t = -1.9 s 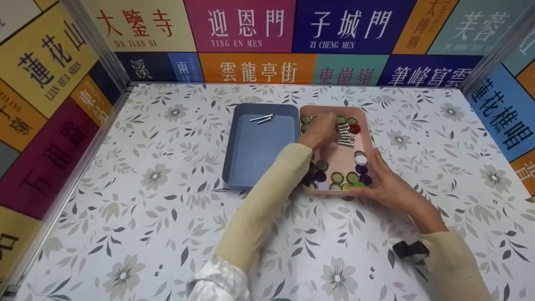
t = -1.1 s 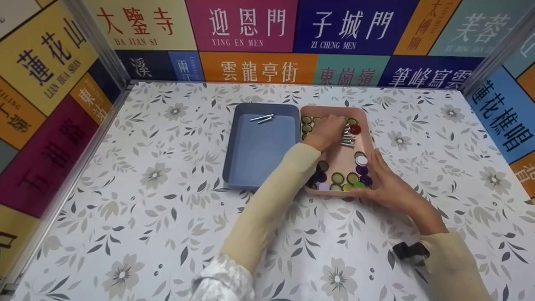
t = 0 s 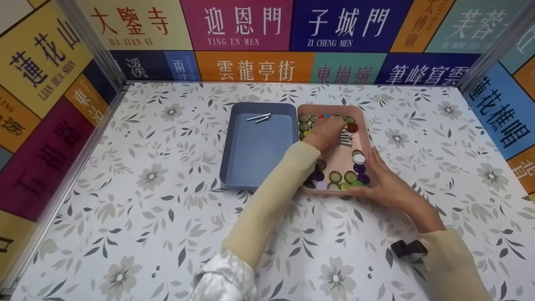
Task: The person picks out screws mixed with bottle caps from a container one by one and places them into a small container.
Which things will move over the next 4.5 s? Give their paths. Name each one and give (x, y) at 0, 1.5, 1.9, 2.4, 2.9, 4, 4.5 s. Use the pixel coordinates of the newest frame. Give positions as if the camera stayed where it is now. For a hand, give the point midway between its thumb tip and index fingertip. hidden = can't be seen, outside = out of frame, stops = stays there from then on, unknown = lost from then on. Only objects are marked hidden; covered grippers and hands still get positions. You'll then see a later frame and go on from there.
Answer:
small silver screw: hidden hidden hidden (325, 123) (313, 123) (280, 126) (267, 121)
left hand: (344, 128) (347, 130) (339, 127) (319, 122) (307, 122) (278, 123) (264, 117)

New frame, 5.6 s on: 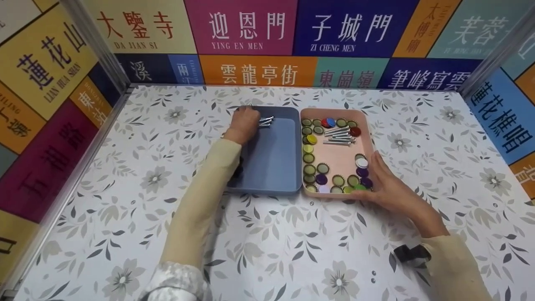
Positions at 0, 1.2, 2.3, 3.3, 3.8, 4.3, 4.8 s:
left hand: (259, 116) (261, 119) (281, 124) (314, 134) (328, 134) (332, 133) (331, 130)

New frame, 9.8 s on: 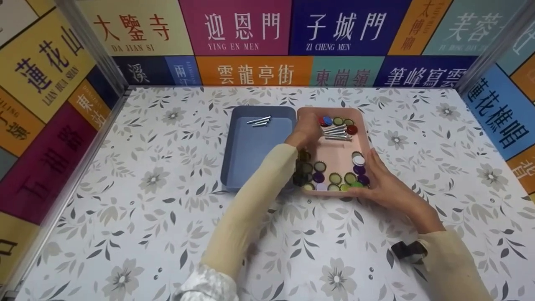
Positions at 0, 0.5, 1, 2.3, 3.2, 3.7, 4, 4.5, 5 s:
long silver screw: (336, 138) (331, 130) (322, 128) (297, 126) (280, 127) (268, 128) (263, 128) stops
left hand: (321, 128) (320, 126) (312, 125) (288, 125) (272, 126) (259, 128) (256, 127) (257, 128) (253, 126)

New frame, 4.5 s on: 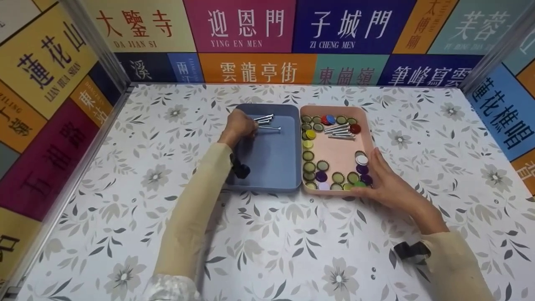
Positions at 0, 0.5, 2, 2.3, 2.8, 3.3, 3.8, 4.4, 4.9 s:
left hand: (259, 126) (255, 124) (259, 118) (259, 120) (258, 119) (258, 121) (267, 126) (288, 123) (303, 126)

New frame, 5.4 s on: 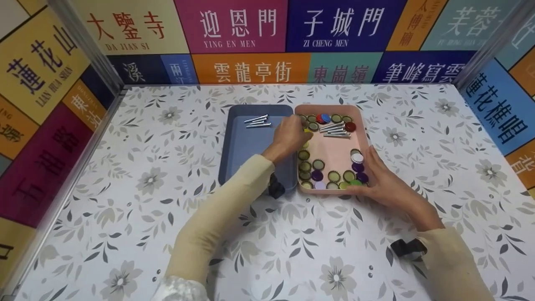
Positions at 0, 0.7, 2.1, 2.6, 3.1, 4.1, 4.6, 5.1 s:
left hand: (314, 131) (327, 126) (333, 125) (328, 126) stops

